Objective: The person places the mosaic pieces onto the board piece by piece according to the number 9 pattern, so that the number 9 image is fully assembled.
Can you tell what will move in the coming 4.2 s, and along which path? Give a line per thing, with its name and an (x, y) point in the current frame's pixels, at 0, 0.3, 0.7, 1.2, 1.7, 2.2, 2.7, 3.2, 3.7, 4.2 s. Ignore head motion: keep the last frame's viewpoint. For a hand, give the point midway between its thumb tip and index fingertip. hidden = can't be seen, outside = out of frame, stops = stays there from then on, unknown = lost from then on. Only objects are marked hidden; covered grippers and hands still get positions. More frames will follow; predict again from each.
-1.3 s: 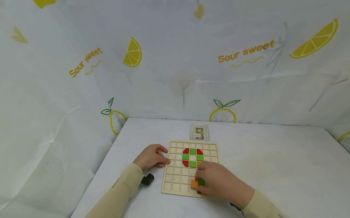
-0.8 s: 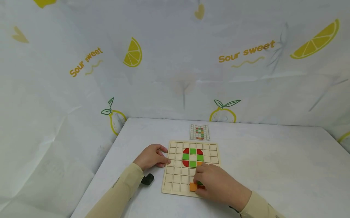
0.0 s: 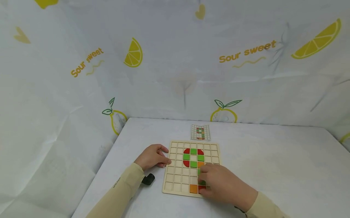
red quarter-circle mosaic piece: hidden hidden (248, 198) (252, 202) (244, 198) (221, 183) (198, 179) (187, 184) (185, 187) (185, 187)
right hand: (206, 191) (222, 194) (245, 204) (259, 208) (253, 204) (227, 190) (206, 185) (195, 189) (193, 191) (193, 191)

